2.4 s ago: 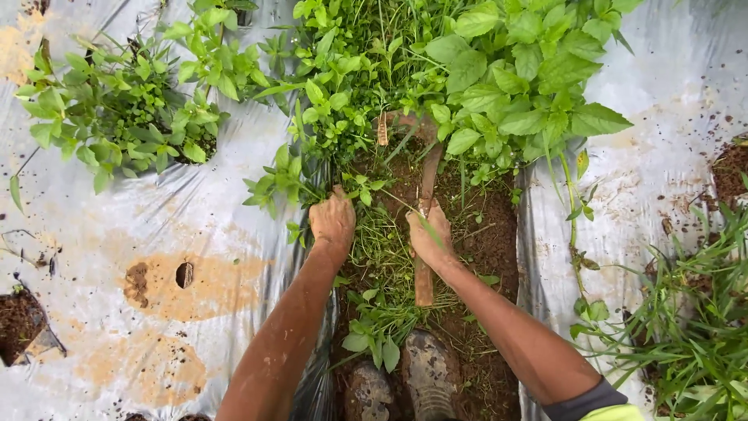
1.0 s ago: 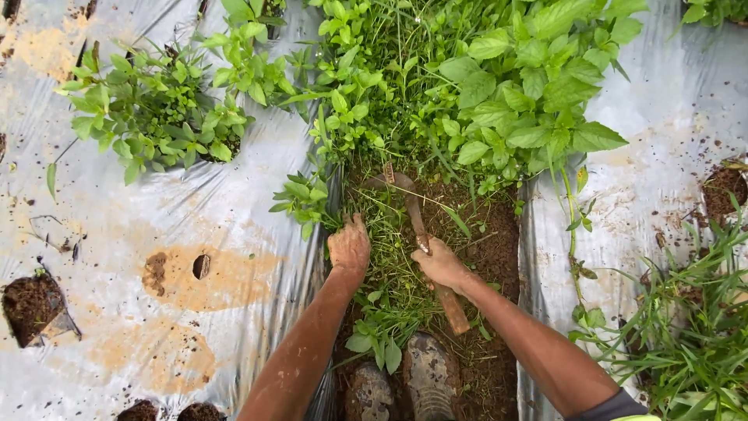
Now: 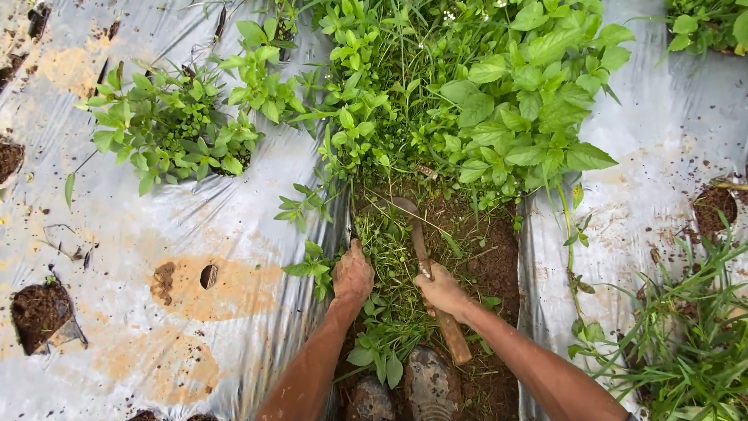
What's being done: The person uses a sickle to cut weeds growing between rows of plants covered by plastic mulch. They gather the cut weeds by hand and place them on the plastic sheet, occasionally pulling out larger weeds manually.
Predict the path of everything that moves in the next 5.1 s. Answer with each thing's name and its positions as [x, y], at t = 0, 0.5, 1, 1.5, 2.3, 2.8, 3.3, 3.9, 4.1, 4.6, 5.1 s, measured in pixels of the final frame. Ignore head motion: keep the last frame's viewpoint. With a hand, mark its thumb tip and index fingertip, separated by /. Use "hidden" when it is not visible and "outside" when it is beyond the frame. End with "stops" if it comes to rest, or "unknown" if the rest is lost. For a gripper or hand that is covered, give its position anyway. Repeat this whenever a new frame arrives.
sickle with wooden handle: [425, 269] [433, 287] [452, 246] [464, 270] [475, 320] [464, 263] [451, 220] stops
bunch of cut grass and weeds: [393, 298] [395, 298] [404, 297] [416, 303] [427, 294] [416, 311] [412, 315] [408, 322] [410, 323] [438, 306] [502, 340]
left hand: [368, 268]/[354, 244] [389, 303]/[369, 277] [395, 313]/[386, 284] [392, 321]/[381, 293] [413, 296]/[376, 250] [430, 352]/[418, 294] [417, 342]/[389, 279] [392, 344]/[386, 295] [398, 338]/[389, 295] [416, 313]/[425, 273] [483, 362]/[475, 305]
right hand: [419, 279]/[423, 283] [428, 298]/[431, 302] [438, 258]/[438, 256] [453, 278]/[455, 283] [461, 320]/[465, 322] [456, 270]/[457, 264] [424, 267]/[424, 239] [431, 314]/[442, 290] [439, 320]/[451, 299] [449, 328]/[470, 301] [567, 362]/[584, 354]

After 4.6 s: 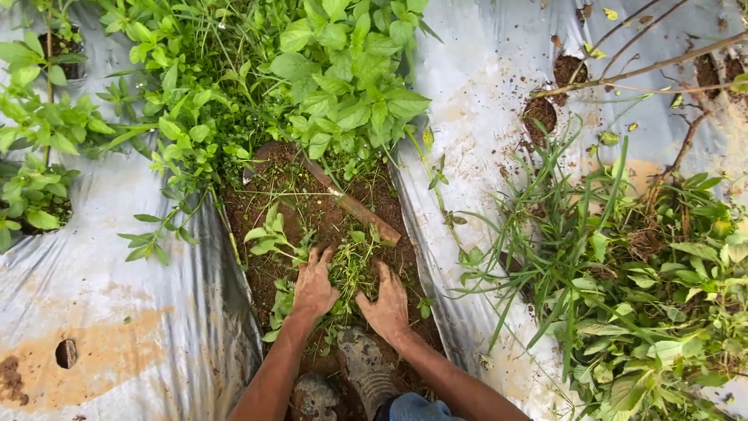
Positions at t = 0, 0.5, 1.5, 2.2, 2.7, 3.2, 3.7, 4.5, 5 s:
sickle with wooden handle: [335, 192] [335, 192] [335, 192] [377, 250] [499, 255] [673, 364] [361, 259] [318, 229] [326, 232]
bunch of cut grass and weeds: [348, 278] [404, 287] [541, 242] [541, 242] [541, 242] [541, 242] [541, 242] hidden hidden
left hand: [331, 293]/[328, 252] [393, 315]/[375, 266] [340, 290]/[333, 263] [275, 277]/[264, 266] [100, 355]/[100, 344] [39, 395]/[46, 373] [101, 294]/[62, 283] [73, 250]/[81, 244] [51, 211]/[35, 217]
right hand: [361, 296]/[374, 263] [453, 288]/[471, 274] [380, 257]/[383, 238] [381, 282]/[384, 269] [483, 308]/[490, 299] outside [356, 283]/[362, 251] [319, 242]/[321, 246] [320, 240]/[322, 244]

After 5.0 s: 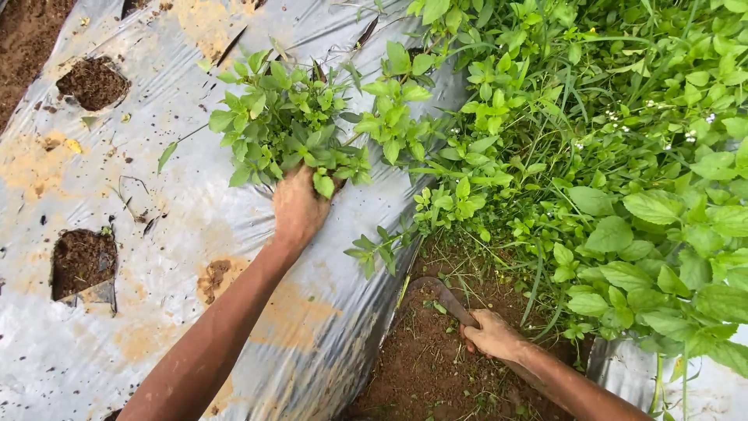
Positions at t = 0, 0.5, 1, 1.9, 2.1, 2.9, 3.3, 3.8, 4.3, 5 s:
left hand: [337, 175]/[323, 170] [306, 171]/[289, 166] [320, 148]/[325, 149] [352, 173]/[345, 162] [334, 157]/[323, 150] [328, 176]/[329, 158] [292, 186]/[298, 170] [218, 162]/[218, 149] [263, 174]/[249, 135] [279, 161]/[252, 144]
right hand: [465, 328]/[463, 332] [467, 329]/[472, 336] [467, 327]/[468, 333] [467, 329]/[465, 331] [467, 328]/[466, 329] [467, 329]/[465, 329] [467, 328]/[464, 331] [426, 252]/[422, 248] [316, 122]/[323, 94] [315, 123]/[324, 109]

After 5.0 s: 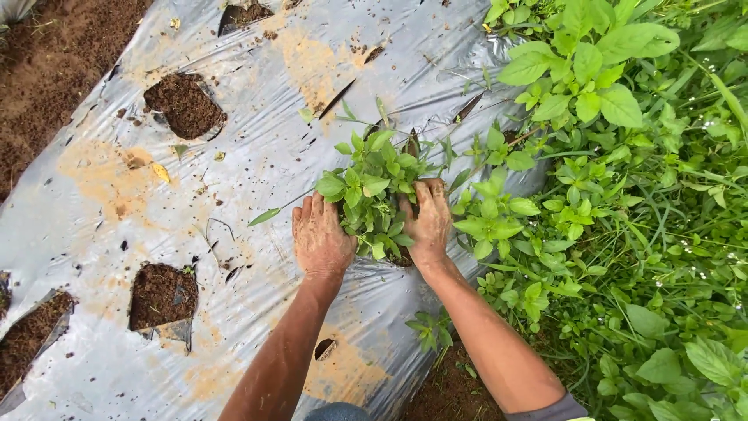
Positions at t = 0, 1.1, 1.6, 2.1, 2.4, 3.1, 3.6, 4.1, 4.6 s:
right hand: [403, 195]/[414, 181] [399, 193]/[411, 177] [433, 189]/[453, 181] [413, 208]/[409, 185] [426, 210]/[423, 185] [417, 206]/[416, 179] [415, 206]/[411, 190] [432, 210]/[431, 185] [425, 218]/[431, 196]

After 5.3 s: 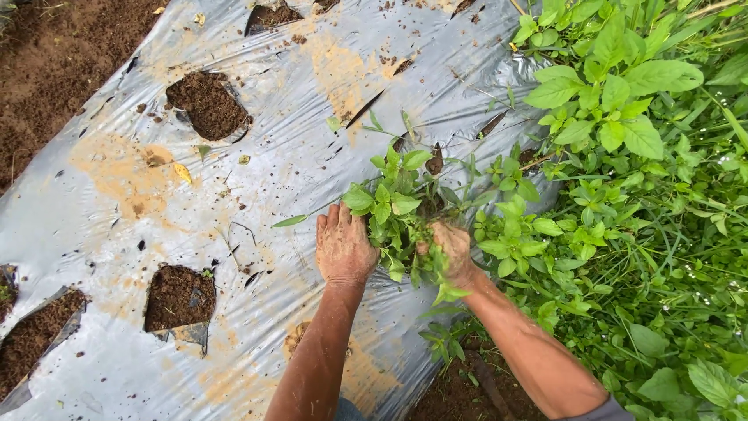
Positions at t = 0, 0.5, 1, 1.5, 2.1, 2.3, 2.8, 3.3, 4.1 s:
leafy weed clump: [400, 216] [396, 210] [389, 202] [387, 200] [384, 212] [415, 219] [382, 205] [435, 206] [415, 197]
right hand: [414, 244]/[425, 222] [427, 218]/[433, 200] [394, 238]/[399, 220] [385, 253]/[419, 213] [392, 224]/[408, 208] [393, 235]/[414, 213] [373, 231]/[396, 202] [419, 235]/[439, 208] [422, 231]/[444, 200]

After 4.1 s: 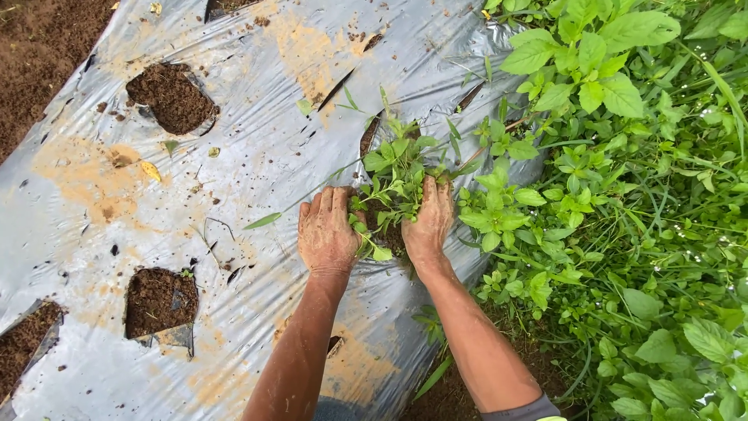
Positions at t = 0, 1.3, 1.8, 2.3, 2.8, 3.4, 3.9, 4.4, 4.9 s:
leafy weed clump: [400, 178] [394, 175] [396, 172] [401, 212] [468, 186] [488, 206] [445, 210] [556, 168] [485, 164]
right hand: [409, 212]/[429, 178] [405, 201]/[425, 171] [405, 205]/[425, 170] [418, 232]/[427, 206] [460, 241]/[494, 217] [465, 226]/[494, 212] [481, 222]/[489, 215] [550, 186]/[530, 186] [483, 210]/[488, 202]

